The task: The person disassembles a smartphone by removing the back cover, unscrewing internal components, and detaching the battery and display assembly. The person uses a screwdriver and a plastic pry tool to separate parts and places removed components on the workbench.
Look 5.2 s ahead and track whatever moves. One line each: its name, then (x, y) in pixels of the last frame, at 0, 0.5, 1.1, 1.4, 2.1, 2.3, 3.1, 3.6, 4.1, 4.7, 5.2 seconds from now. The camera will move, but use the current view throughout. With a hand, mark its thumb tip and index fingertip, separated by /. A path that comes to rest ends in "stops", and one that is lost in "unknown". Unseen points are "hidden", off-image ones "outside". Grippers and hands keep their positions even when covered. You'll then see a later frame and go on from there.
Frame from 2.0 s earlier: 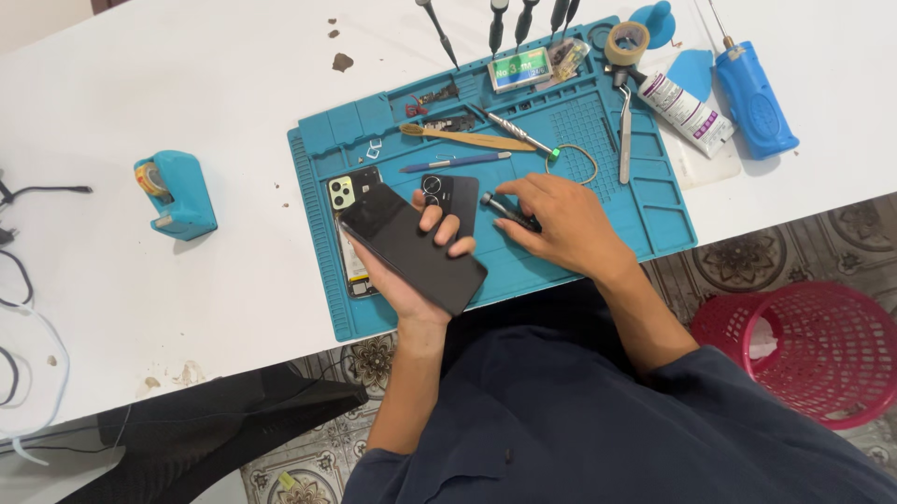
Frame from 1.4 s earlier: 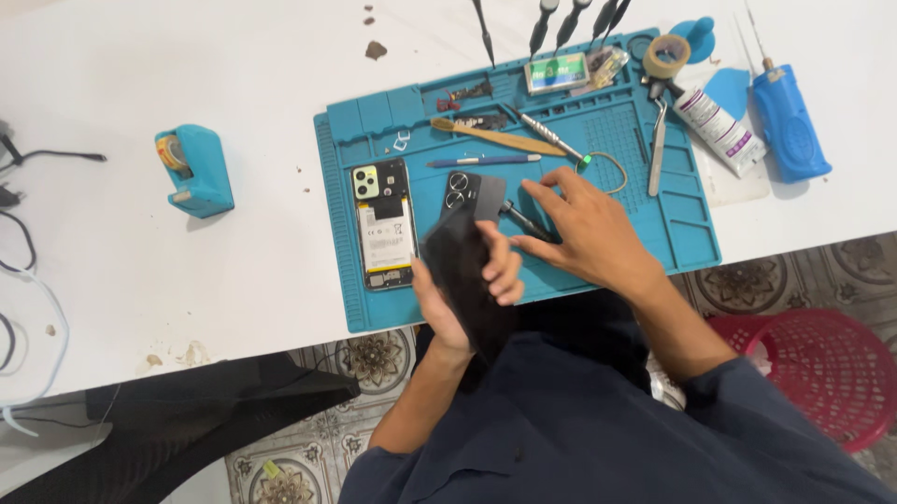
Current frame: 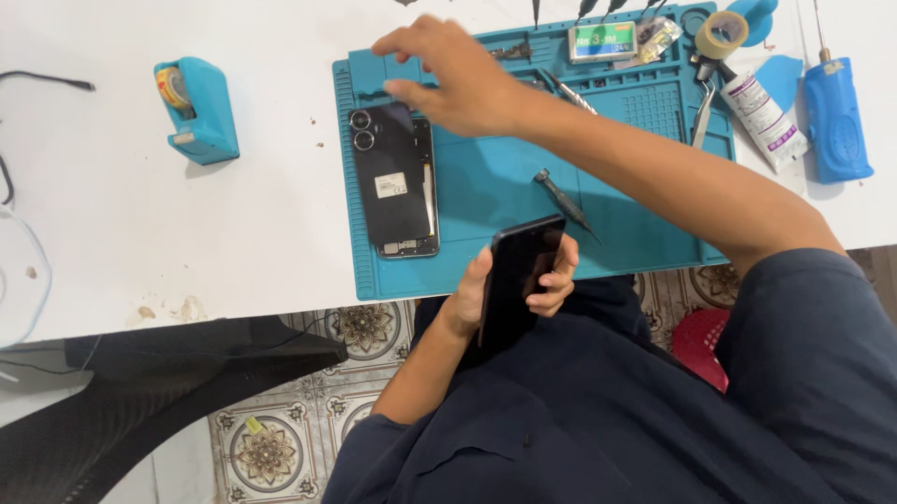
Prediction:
black smartphone with exposed battery: (516, 280) (480, 223) (505, 201) (486, 217) (478, 195) (485, 205) (487, 221) (484, 216) (467, 202) (447, 179) (446, 185)
blue pry tool with metal blade: (489, 128) (489, 128) (479, 101) (484, 94) (522, 133) (501, 165) (520, 181) (534, 169) (486, 151) (497, 168) (509, 200)
left hand: (476, 249)/(570, 264) (433, 177)/(488, 181) (490, 185)/(487, 166) (461, 189)/(483, 200) (432, 160)/(458, 179) (448, 165)/(469, 181) (465, 192)/(468, 189) (465, 190)/(455, 172) (436, 168)/(452, 172) (433, 172)/(440, 162) (451, 182)/(445, 172)
right hand: (384, 91)/(370, 57) (506, 134)/(510, 121) (513, 119)/(506, 94) (517, 98)/(520, 87) (523, 135)/(495, 120) (514, 164)/(496, 163) (513, 188)/(490, 185) (514, 179)/(494, 178) (544, 308)/(488, 127) (510, 263)/(478, 160) (516, 270)/(525, 219)

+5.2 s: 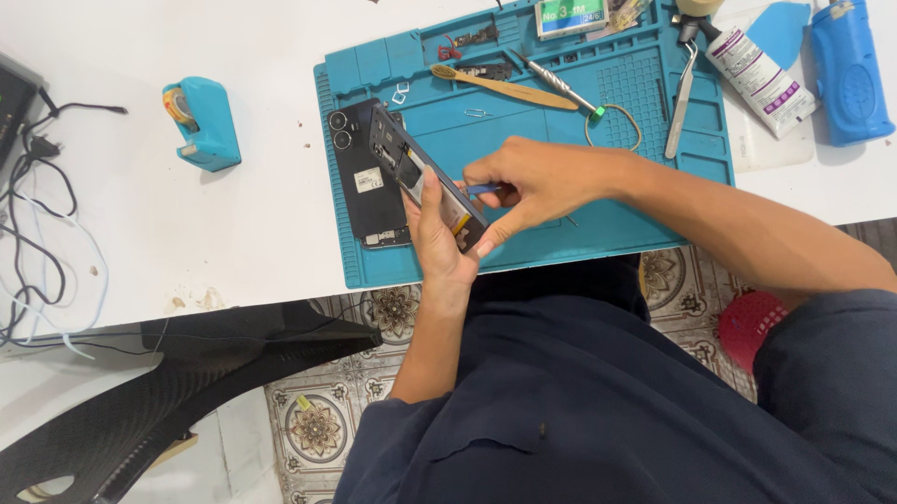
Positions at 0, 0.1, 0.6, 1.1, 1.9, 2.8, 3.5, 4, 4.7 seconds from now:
black smartphone with exposed battery: (428, 178) (428, 178) (414, 176) (393, 154) (392, 108) (395, 75) (429, 78) (449, 137) (444, 133)
blue pry tool with metal blade: (484, 189) (485, 193) (478, 218) (479, 195) (508, 140) hidden (496, 127) (477, 116) (477, 109)
left hand: (429, 176)/(428, 165) (429, 175)/(431, 167) (409, 178)/(418, 181) (398, 152)/(401, 152) (403, 104)/(390, 95) (378, 65)/(412, 72) (432, 87)/(437, 72) (470, 149)/(451, 117) (464, 144)/(448, 112)
right hand: (490, 258)/(504, 207) (488, 257)/(506, 214) (468, 250)/(507, 236) (467, 226)/(501, 195) (484, 161)/(502, 149) (533, 101)/(517, 111) (497, 123)/(490, 115) (488, 115)/(486, 112) (484, 111)/(485, 106)

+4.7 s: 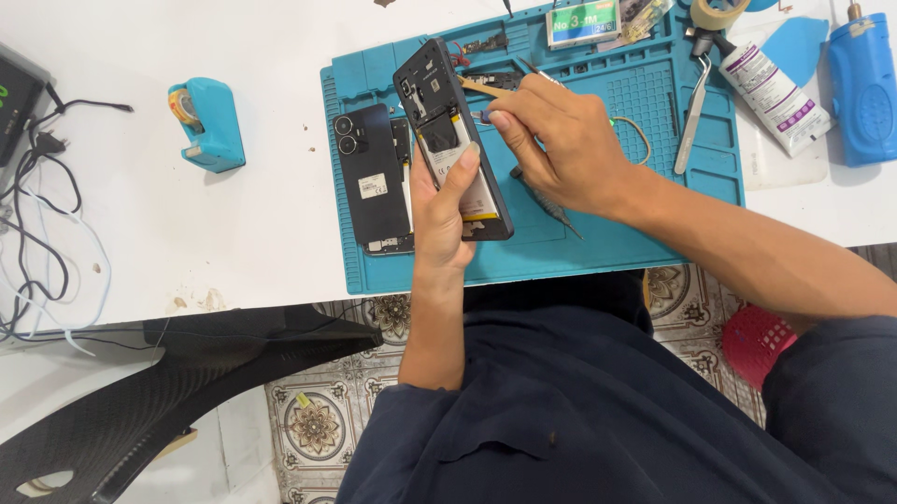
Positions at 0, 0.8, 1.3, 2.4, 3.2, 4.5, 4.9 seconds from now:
black smartphone with exposed battery: (453, 140) (446, 138) (444, 136) (416, 124) (358, 155) (394, 171) (410, 167)
blue pry tool with metal blade: (486, 118) (505, 175) (501, 208) (502, 210) (514, 174) (499, 216) (504, 197)
left hand: (473, 152)/(457, 119) (462, 148)/(454, 127) (455, 143)/(451, 114) (434, 133)/(423, 114) (319, 186)/(347, 122) (424, 147)/(342, 144) (437, 146)/(359, 131)
right hand: (494, 119)/(495, 115) (501, 255)/(520, 202) (488, 255)/(539, 223) (477, 243)/(486, 217) (474, 211)/(483, 167) (485, 221)/(465, 202) (493, 214)/(481, 197)

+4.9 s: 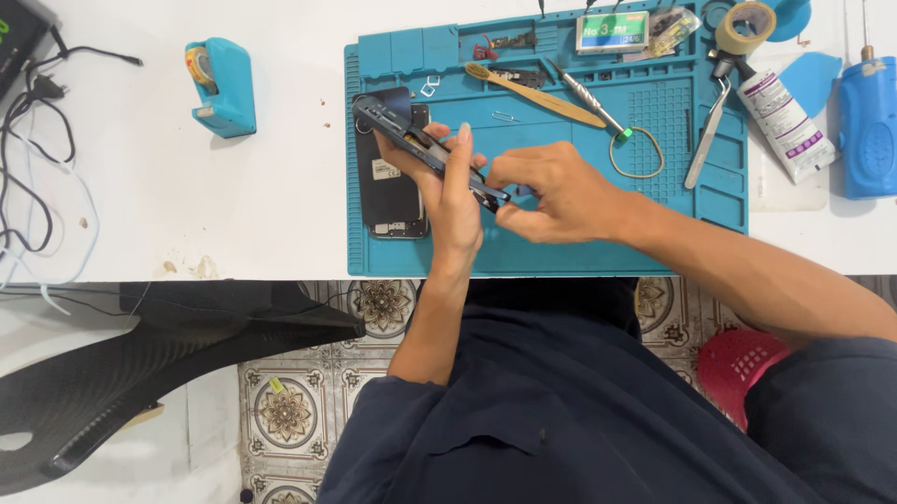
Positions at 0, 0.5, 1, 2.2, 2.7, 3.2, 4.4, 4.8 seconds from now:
black smartphone with exposed battery: (429, 153) (436, 155) (445, 164) (476, 219) (469, 225) (473, 220) (491, 208) (498, 209)
blue pry tool with metal blade: (520, 192) (534, 183) (539, 183) (496, 126) (481, 175) (483, 173) (515, 153) (514, 147)
left hand: (459, 135)/(381, 111) (455, 156)/(395, 129) (463, 167)/(403, 142) (445, 171)/(462, 166) (433, 173)/(462, 173) (440, 168)/(464, 169) (500, 192)/(487, 159) (500, 194)/(488, 157)
right hand: (507, 208)/(498, 190) (517, 195)/(516, 182) (518, 188)/(523, 182) (505, 133)/(496, 123) (486, 185)/(475, 157) (485, 181)/(480, 155) (510, 164)/(474, 113) (512, 155)/(475, 127)

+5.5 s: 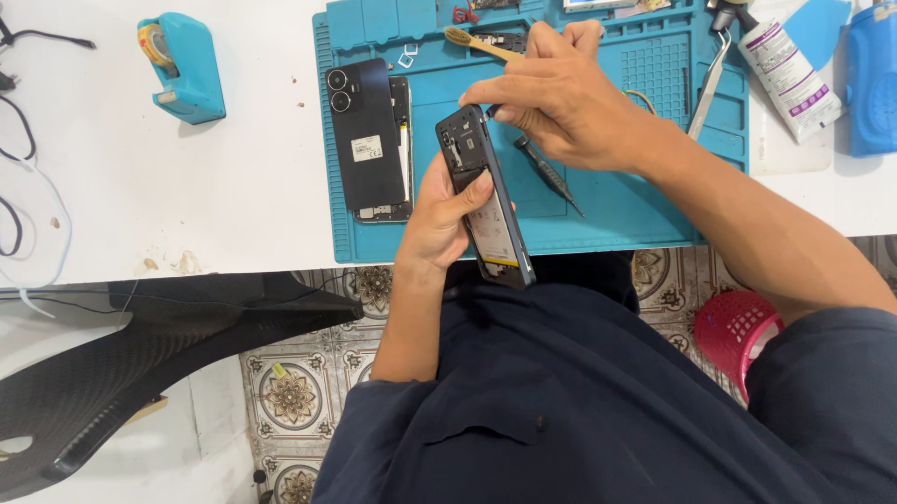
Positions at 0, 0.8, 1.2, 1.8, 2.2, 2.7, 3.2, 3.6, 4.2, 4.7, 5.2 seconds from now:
black smartphone with exposed battery: (485, 196) (481, 199) (486, 191) (488, 189) (491, 204) (465, 183) (468, 202) (464, 194) stops
blue pry tool with metal blade: (495, 111) (490, 111) (492, 105) (496, 109) (505, 123) (485, 122) (487, 103) (501, 63) (502, 68) (491, 94) (491, 93)
left hand: (488, 176)/(483, 148) (480, 178)/(487, 155) (488, 168)/(485, 144) (495, 159)/(480, 119) (495, 177)/(485, 124) (458, 156)/(452, 126) (459, 173)/(478, 129) (447, 165)/(465, 127) (442, 160)/(458, 131) (439, 163)/(458, 127) (441, 160)/(457, 137)
right hand: (502, 118)/(466, 104) (501, 107)/(467, 103) (492, 111)/(469, 105) (499, 114)/(464, 102) (523, 121)/(472, 113) (490, 129)/(487, 110) (495, 101)/(485, 108) (510, 79)/(498, 85) (503, 75)/(499, 72) (495, 102)/(492, 80) (495, 99)/(496, 80)

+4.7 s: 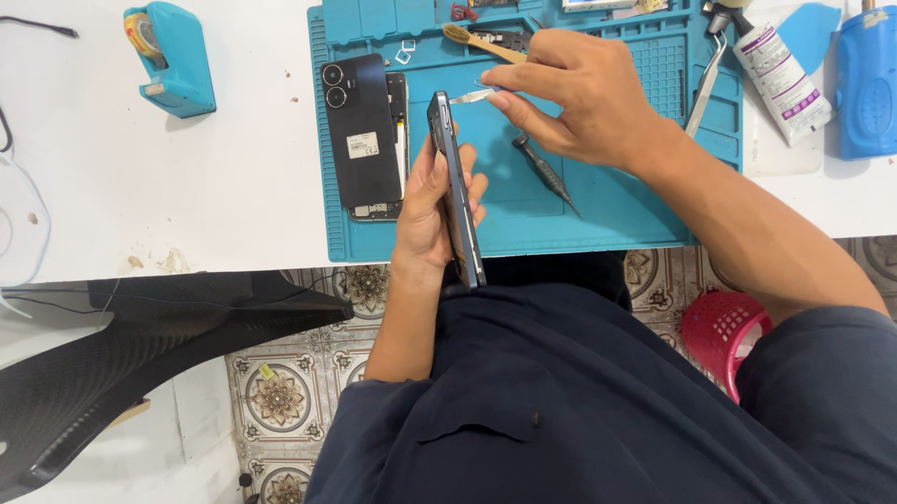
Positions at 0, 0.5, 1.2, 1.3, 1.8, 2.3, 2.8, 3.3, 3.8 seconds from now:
black smartphone with exposed battery: (455, 189) (457, 190) (478, 187) (480, 185) (442, 155) (426, 162) stops
blue pry tool with metal blade: (491, 92) (491, 91) (488, 94) (488, 87) (501, 125) (492, 159) (488, 156) (488, 152) (496, 159)
left hand: (438, 161)/(456, 125) (439, 158)/(455, 135) (480, 160)/(471, 131) (478, 160)/(470, 129) (385, 149)/(413, 93) (332, 180)/(381, 106) (336, 177)/(387, 107) (336, 174)/(387, 103) (351, 163)/(386, 105)
right hand: (495, 101)/(492, 78) (495, 97)/(496, 77) (492, 100)/(501, 83) (493, 95)/(507, 81) (483, 162)/(485, 119) (472, 176)/(475, 145) (482, 164)/(477, 146) (465, 179)/(472, 132) (461, 190)/(459, 113)

